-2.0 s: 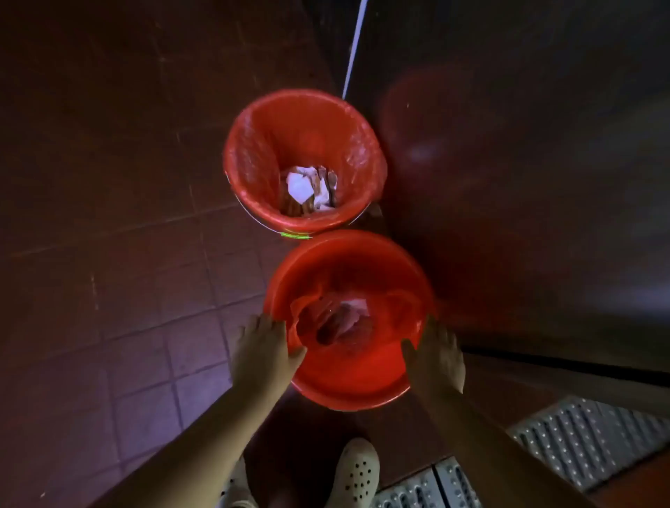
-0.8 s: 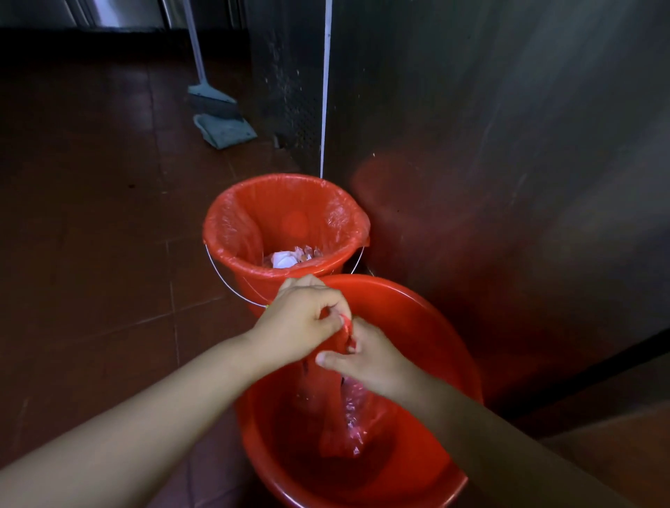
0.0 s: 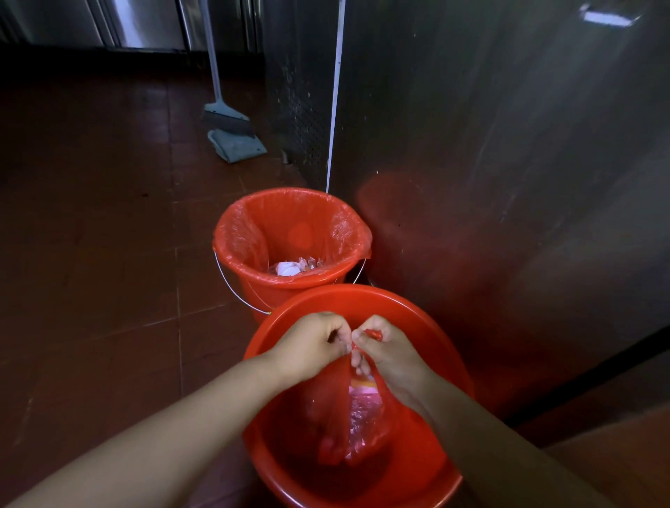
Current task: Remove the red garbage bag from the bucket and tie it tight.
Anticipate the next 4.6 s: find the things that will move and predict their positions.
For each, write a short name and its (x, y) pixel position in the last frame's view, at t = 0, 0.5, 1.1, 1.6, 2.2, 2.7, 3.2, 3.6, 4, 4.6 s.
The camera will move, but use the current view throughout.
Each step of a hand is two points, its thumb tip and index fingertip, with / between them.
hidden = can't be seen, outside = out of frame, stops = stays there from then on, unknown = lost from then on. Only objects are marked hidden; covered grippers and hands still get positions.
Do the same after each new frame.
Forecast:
red garbage bag: (348, 411) (344, 414) (346, 421) (342, 407) (328, 391) (342, 397) (321, 416) (321, 427) (320, 414) (322, 420)
left hand: (345, 346)/(346, 347) (344, 349)/(355, 331) (337, 349)/(335, 360) (324, 309)/(326, 312) (259, 296)/(255, 316) (357, 296)/(369, 315) (298, 275)/(305, 290) (280, 288)/(280, 290) (278, 312)/(278, 322) (333, 347)/(343, 344)
right hand: (352, 335)/(353, 340) (360, 354)/(358, 356) (369, 364)/(389, 378) (397, 293)/(391, 313) (436, 309)/(446, 328) (380, 262)/(366, 285) (330, 339)/(331, 331) (292, 358)/(299, 347) (336, 327)/(343, 331) (332, 357)/(349, 351)

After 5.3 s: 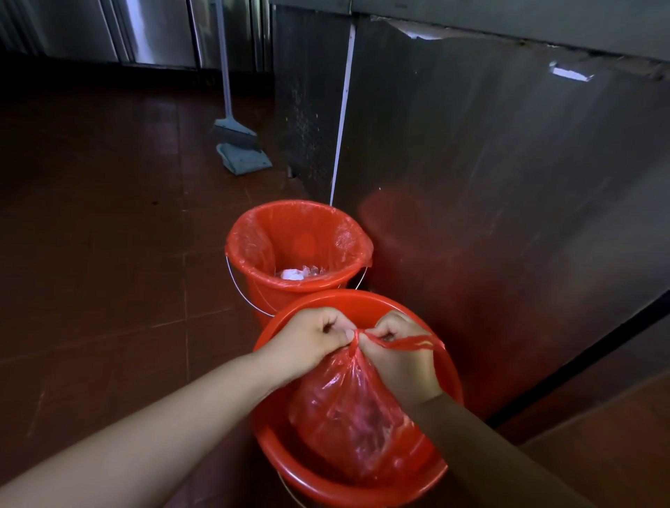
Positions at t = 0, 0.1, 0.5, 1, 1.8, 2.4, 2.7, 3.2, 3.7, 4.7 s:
red garbage bag: (348, 414) (348, 408) (351, 405) (344, 393) outside outside outside outside stops
red garbage bag: (298, 246) (298, 246) (298, 246) (298, 246) (298, 246) (272, 252) (202, 280) (149, 330) (145, 343) (101, 372)
red bucket with wire handle: (297, 255) (297, 255) (297, 255) (297, 255) (297, 255) (267, 265) (200, 290) (147, 333) (136, 344) (92, 369)
left hand: (353, 333)/(357, 335) (353, 329)/(352, 333) (311, 361)/(320, 361) (307, 333)/(309, 342) (16, 374)/(6, 384) outside outside outside (11, 388)/(15, 394) (44, 328)/(39, 312)
right hand: (358, 331)/(374, 346) (359, 330)/(372, 343) (363, 356)/(380, 359) (358, 323)/(370, 329) (236, 296)/(229, 296) (231, 293)/(228, 285) (171, 343)/(156, 337) (144, 423)/(124, 410) (223, 319)/(234, 276) (119, 358)/(115, 351)

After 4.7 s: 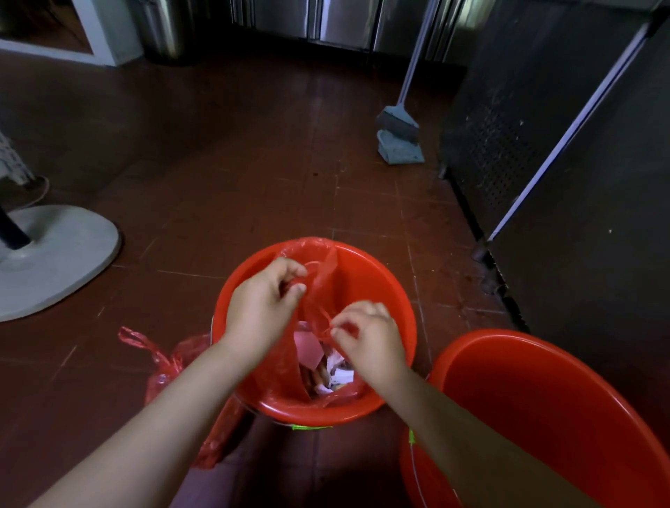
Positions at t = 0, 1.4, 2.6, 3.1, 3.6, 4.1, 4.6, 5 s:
red garbage bag: (312, 335) (315, 343) (333, 349) (312, 350) (310, 347) (307, 351) (320, 357) (314, 363)
left hand: (301, 288)/(304, 275) (315, 275)/(327, 257) (336, 279)/(348, 292) (246, 271)/(249, 273) (220, 247)/(218, 254) (220, 255)/(226, 264) (325, 255)/(328, 266) (287, 240)/(285, 243)
right hand: (333, 331)/(330, 323) (321, 256)/(308, 276) (339, 283)/(350, 286) (372, 301)/(378, 322) (391, 251)/(395, 276) (420, 247)/(420, 270) (346, 223)/(333, 241) (321, 302)/(315, 299)

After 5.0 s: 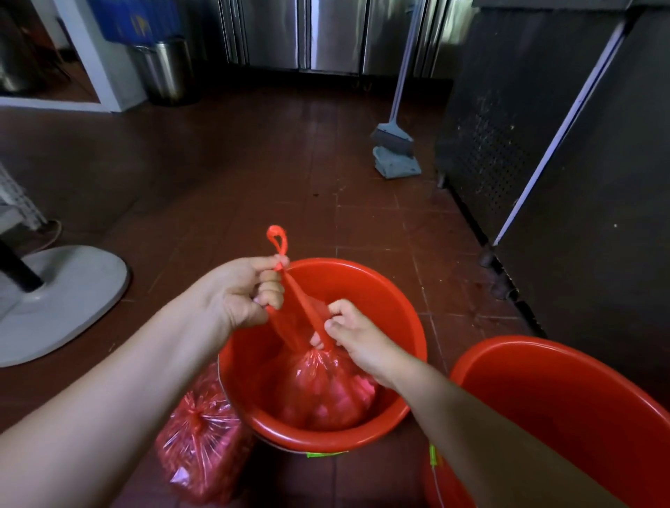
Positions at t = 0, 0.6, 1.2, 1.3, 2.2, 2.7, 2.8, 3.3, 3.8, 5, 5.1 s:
red garbage bag: (322, 385) (298, 381) (313, 375) (314, 375) (327, 383) (321, 380) (321, 376) (315, 377) (312, 357) outside outside
left hand: (285, 262)/(283, 265) (257, 268)/(249, 259) (239, 302)/(235, 300) (243, 305)/(232, 308) (325, 330)/(324, 330) (328, 319)/(328, 322) (326, 309)/(327, 314) (269, 346)/(276, 347) (271, 281)/(273, 284) (24, 500)/outside (55, 477)/(54, 478)
right hand: (324, 322)/(319, 319) (280, 345)/(297, 338) (325, 312)/(323, 314) (320, 316)/(325, 317) (336, 321)/(345, 317) (328, 318)/(347, 321) (330, 309)/(345, 312) (341, 333)/(352, 339) (328, 263)/(330, 269) (131, 396)/(122, 407) (135, 390)/(120, 401)

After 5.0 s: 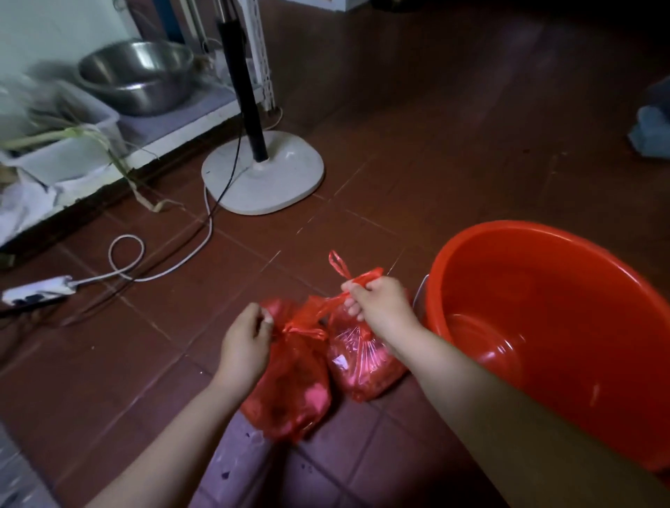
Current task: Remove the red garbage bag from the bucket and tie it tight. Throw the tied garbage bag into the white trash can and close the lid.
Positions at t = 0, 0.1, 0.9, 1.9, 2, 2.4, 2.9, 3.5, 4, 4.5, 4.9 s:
red garbage bag: (364, 356) (364, 356) (364, 356) (413, 352) (414, 349) (413, 338) (627, 173) hidden outside outside outside
red garbage bag: (288, 377) (293, 378) (286, 380) (360, 409) (365, 407) (363, 378) hidden hidden hidden outside outside
left hand: (266, 322)/(267, 329) (287, 317)/(289, 319) (336, 263)/(330, 252) (410, 276)/(413, 289) (415, 271)/(415, 290) (391, 302)/(389, 310) unknown
right hand: (351, 287)/(342, 292) (355, 283)/(346, 286) (428, 279)/(419, 276) (474, 344)/(498, 345) (477, 340)/(499, 344) (580, 334)/(578, 339) unknown

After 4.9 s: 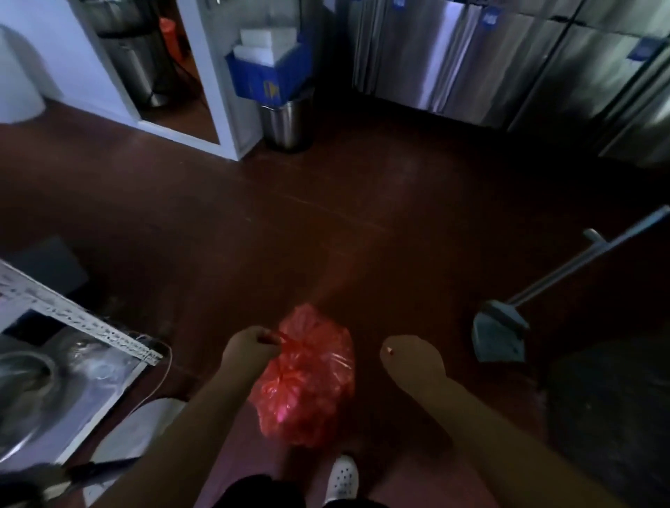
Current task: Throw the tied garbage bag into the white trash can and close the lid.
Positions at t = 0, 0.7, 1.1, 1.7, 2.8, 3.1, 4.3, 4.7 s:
red garbage bag: (319, 351) (238, 186) (185, 134) (114, 75) outside outside outside outside
red garbage bag: (293, 403) (234, 209) (190, 144) (129, 76) outside outside outside outside
left hand: (275, 355)/(281, 346) (226, 169)/(225, 174) (167, 112)/(170, 124) (90, 57)/(92, 56) outside outside outside outside
right hand: (385, 345)/(385, 350) (310, 160)/(316, 167) (248, 104)/(254, 111) (161, 48)/(167, 53) outside outside outside outside

